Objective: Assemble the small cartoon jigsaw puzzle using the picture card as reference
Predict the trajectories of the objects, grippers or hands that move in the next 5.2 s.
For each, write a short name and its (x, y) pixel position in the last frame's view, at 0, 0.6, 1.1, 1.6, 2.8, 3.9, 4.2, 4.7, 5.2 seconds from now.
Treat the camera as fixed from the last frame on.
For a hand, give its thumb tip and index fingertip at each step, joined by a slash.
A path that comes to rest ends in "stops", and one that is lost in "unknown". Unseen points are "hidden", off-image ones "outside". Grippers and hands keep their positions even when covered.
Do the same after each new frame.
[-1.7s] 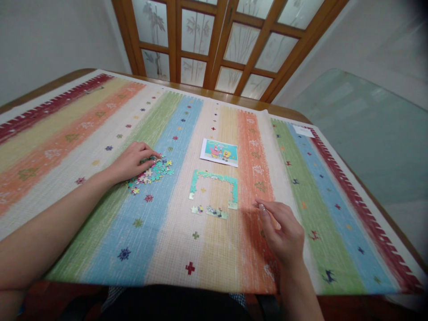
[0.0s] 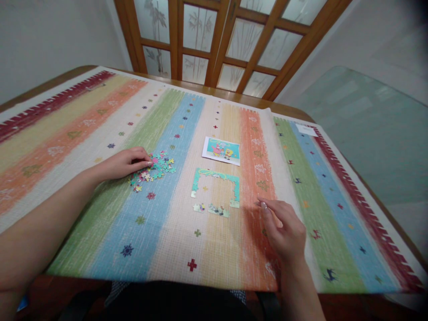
small pale jigsaw piece: hidden hidden hidden (147, 169) (191, 196) (196, 211) (194, 208) hidden hidden
left hand: (151, 165)/(151, 169) (144, 166)/(145, 163) (148, 173)/(150, 167) (149, 172)/(143, 171) (188, 198)/(193, 196) (189, 212)/(197, 212) (187, 214)/(199, 211) (181, 224)/(205, 213) (194, 230)/(203, 211)
right hand: (264, 210)/(258, 201) (263, 209)/(258, 201) (262, 209)/(256, 201) (262, 209)/(256, 201) (240, 217)/(231, 210) (224, 209)/(224, 217) (219, 207)/(220, 215) (211, 208)/(213, 215) (210, 208)/(213, 216)

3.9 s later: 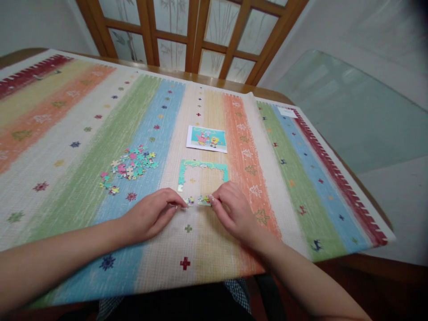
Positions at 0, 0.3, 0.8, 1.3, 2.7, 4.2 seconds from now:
left hand: (176, 208)/(184, 208) (175, 211)/(187, 206) (169, 222)/(194, 207) (184, 227)/(192, 205) (186, 228)/(194, 204) (184, 202)/(189, 194)
right hand: (213, 200)/(214, 208) (209, 199)/(211, 206) (200, 200)/(203, 207) (200, 201)/(204, 208) (205, 204)/(203, 201) (199, 204)/(199, 201)

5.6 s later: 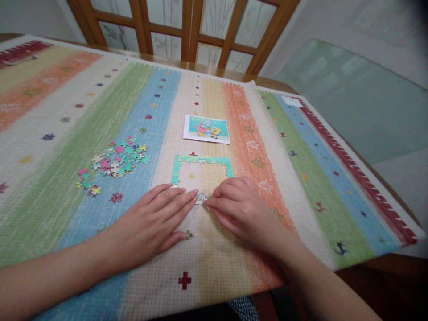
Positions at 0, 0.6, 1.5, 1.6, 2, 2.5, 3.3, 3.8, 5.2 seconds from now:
short strip of joined jigsaw pieces: (201, 198) (202, 199) (201, 197) (201, 197) (196, 200) (200, 200) (192, 199) (186, 198) (183, 194)
left hand: (188, 227)/(197, 199) (185, 233)/(198, 202) (187, 229)/(197, 202) (188, 228)/(198, 202) (167, 202)/(183, 196) (173, 204)/(177, 189) (169, 192)/(176, 186) stops
right hand: (210, 206)/(206, 207) (207, 207)/(206, 198) (206, 206)/(202, 206) (206, 207)/(203, 207) (207, 204)/(201, 200) (230, 186)/(221, 184) (185, 208)/(185, 194) (186, 200)/(187, 195) (183, 194)/(183, 192)

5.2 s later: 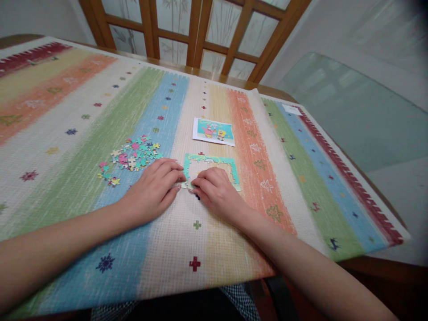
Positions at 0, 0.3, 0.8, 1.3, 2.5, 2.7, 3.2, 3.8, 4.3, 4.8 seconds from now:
short strip of joined jigsaw pieces: (192, 189) (191, 189) hidden hidden (220, 189) stops
left hand: (179, 186)/(184, 183) (179, 186)/(183, 182) (179, 186)/(184, 182) (179, 186)/(184, 181) (225, 196)/(220, 186) (226, 194)/(220, 186) (230, 194)/(220, 189) (229, 192)/(222, 189) (227, 189)/(223, 189) (227, 190)/(224, 188)
right hand: (193, 189)/(192, 187) (191, 189)/(191, 187) (193, 188)/(192, 192) (197, 187)/(191, 189) (237, 194)/(232, 186) (237, 192)/(232, 186) (236, 190)/(231, 188) (234, 191)/(229, 189) (237, 194)/(231, 193) (238, 196)/(230, 198)

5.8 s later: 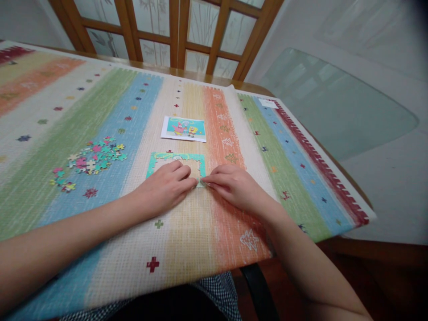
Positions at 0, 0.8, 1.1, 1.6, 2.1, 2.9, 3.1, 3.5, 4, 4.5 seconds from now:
left hand: (193, 187)/(194, 186) (169, 170)/(173, 169) (153, 182)/(157, 170) (149, 186)/(151, 155) (150, 185)/(155, 159) stops
right hand: (210, 184)/(201, 185) (212, 184)/(202, 187) (213, 183)/(203, 187) (202, 191)/(203, 154) (201, 189)/(201, 155) (203, 187)/(201, 155) stops

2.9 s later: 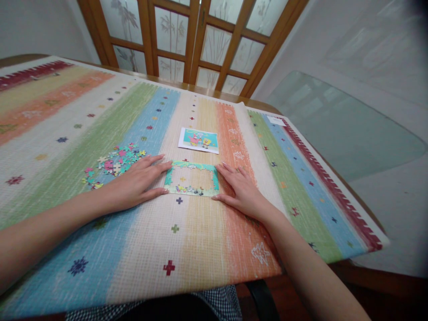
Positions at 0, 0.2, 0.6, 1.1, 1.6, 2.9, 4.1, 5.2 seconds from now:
right hand: (215, 196)/(215, 166) (214, 196)/(214, 166) (213, 196)/(213, 167) (212, 198)/(213, 167) (212, 196)/(212, 168) (203, 195)/(203, 189) (207, 197)/(209, 189) (213, 197)/(212, 175)

